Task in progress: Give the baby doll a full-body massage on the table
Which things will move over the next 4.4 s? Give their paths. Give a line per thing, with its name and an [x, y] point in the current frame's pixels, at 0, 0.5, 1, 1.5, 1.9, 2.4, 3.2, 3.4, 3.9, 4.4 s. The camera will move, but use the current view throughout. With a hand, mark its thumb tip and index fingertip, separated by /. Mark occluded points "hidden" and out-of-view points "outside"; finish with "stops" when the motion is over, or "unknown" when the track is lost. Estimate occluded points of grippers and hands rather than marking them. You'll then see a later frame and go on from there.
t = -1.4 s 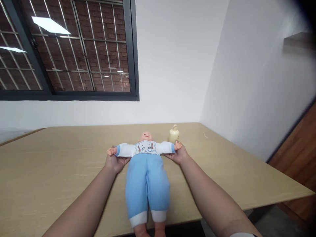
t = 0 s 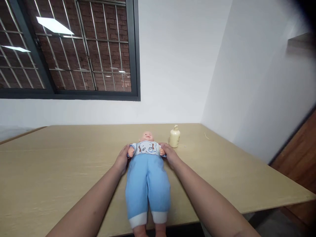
baby doll in blue overalls: [148, 165] [148, 163] [147, 163] [147, 163] [148, 164] [151, 163] [148, 164] [149, 164] [156, 162] [162, 160]
left hand: [129, 144]/[135, 146] [123, 145]/[128, 146] [123, 145]/[129, 146] [127, 145]/[134, 147] [128, 147]/[132, 148] [123, 150]/[128, 145] [123, 145]/[129, 147] [125, 146]/[130, 147] [131, 147]/[135, 146] [150, 193]/[169, 179]
right hand: [162, 144]/[158, 145] [169, 142]/[165, 144] [166, 143]/[162, 145] [167, 142]/[163, 145] [173, 141]/[168, 142] [175, 141]/[170, 140] [167, 144]/[167, 140] [163, 150]/[164, 142] [168, 144]/[170, 142] [171, 144]/[173, 142]

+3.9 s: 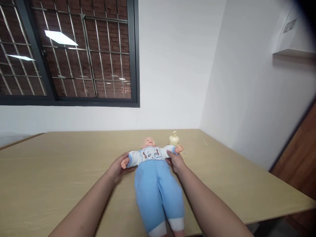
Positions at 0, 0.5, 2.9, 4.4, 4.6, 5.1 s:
baby doll in blue overalls: [155, 170] [161, 167] [154, 166] [156, 165] stops
left hand: [131, 154]/[134, 153] [149, 203]/[169, 187] unknown
right hand: [167, 151]/[169, 149] [170, 150]/[172, 149] [164, 151]/[167, 141] [166, 150]/[171, 140] [175, 146]/[177, 145] unknown

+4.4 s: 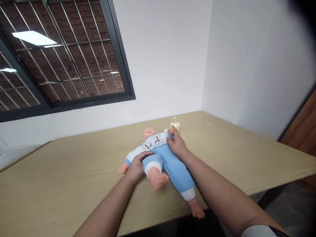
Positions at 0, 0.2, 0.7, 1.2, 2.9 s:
left hand: [154, 164]/[154, 154] [156, 171]/[158, 156] [155, 165]/[155, 152] [153, 163]/[154, 155] [154, 163]/[154, 151]
right hand: [168, 138]/[172, 127] [176, 133]/[179, 131] unknown

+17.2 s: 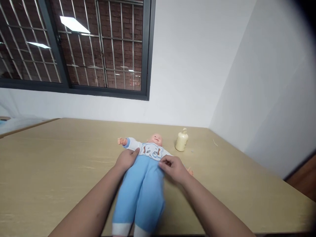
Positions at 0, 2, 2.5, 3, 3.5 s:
baby doll in blue overalls: [147, 165] [152, 172] [157, 164] stops
right hand: [160, 164]/[160, 165] [159, 171]/[149, 170] [169, 153]/[164, 154] [164, 156]/[162, 159] [165, 157]/[167, 159]

